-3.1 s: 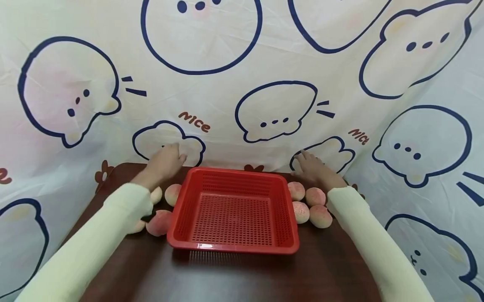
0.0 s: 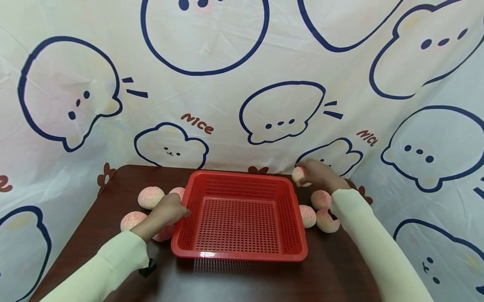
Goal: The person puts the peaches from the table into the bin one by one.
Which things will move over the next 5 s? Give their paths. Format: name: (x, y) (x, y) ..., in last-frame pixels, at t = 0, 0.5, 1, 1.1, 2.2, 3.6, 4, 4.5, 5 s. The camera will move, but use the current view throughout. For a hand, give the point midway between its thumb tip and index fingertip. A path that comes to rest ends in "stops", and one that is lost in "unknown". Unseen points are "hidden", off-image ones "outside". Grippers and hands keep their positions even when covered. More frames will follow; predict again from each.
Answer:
pink and cream peach: (300, 175) (294, 172) (285, 168) (284, 168) (253, 171) (219, 180) (214, 185) (209, 189) (204, 191)
right hand: (290, 179) (283, 172) (276, 167) (275, 167) (243, 171) (210, 180) (204, 183) (200, 190) (198, 193)

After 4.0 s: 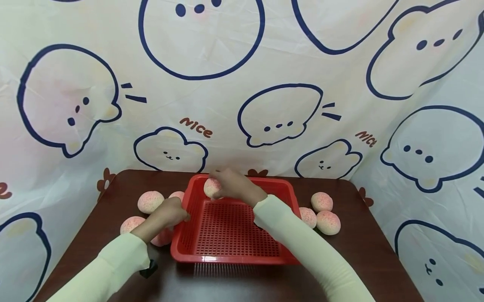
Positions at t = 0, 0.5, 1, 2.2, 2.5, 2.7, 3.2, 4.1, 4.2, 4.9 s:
pink and cream peach: (213, 188) (209, 192) (204, 194) (205, 203) (205, 203) (206, 203) stops
right hand: (204, 187) (200, 193) (198, 196) (199, 206) (199, 205) (198, 204) (202, 199) (229, 173) (232, 173) (255, 172)

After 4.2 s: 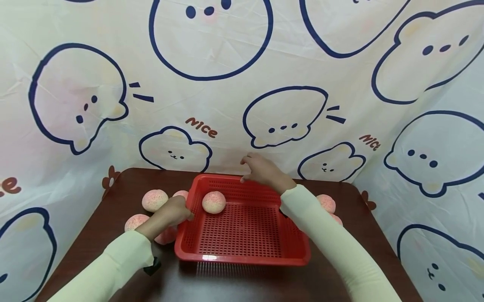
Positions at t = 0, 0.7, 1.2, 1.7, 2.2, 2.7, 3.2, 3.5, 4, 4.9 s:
right hand: (236, 173) (259, 173) (274, 171) (289, 175) (296, 183) (300, 196) (297, 213) (295, 222) stops

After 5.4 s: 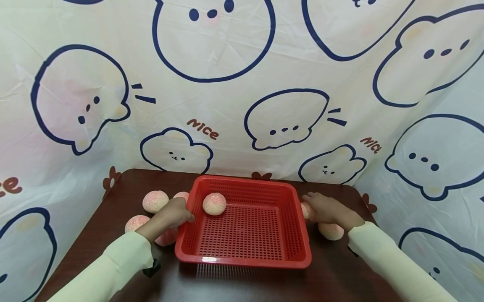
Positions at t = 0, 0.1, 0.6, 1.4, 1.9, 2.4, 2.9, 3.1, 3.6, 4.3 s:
pink and cream peach: (308, 211) (307, 207) (310, 198) (305, 185) (301, 182) (296, 177) (287, 177) (284, 178) (279, 178) (273, 176)
right hand: (297, 211) (298, 209) (302, 200) (292, 186) (285, 181) (284, 181) (278, 178) (275, 179) (270, 180) (264, 178)

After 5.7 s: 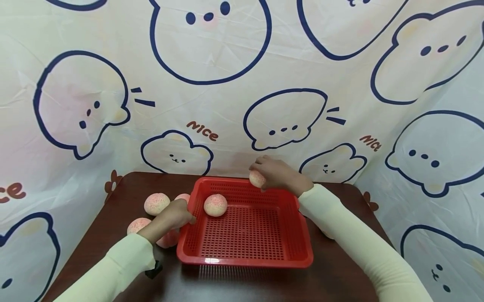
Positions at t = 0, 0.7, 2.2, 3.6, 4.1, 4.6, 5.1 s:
pink and cream peach: (258, 178) (250, 182) (237, 194) (236, 205) stops
right hand: (250, 181) (243, 185) (230, 198) (229, 210) (227, 211) (227, 210) (229, 198)

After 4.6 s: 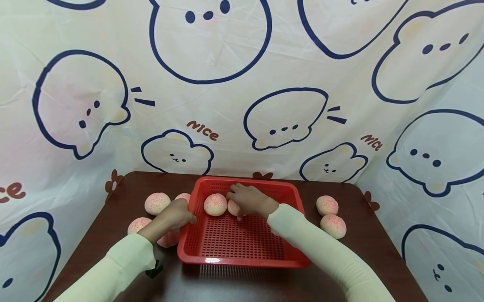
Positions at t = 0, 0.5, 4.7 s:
right hand: (227, 210) (230, 197) (320, 198)

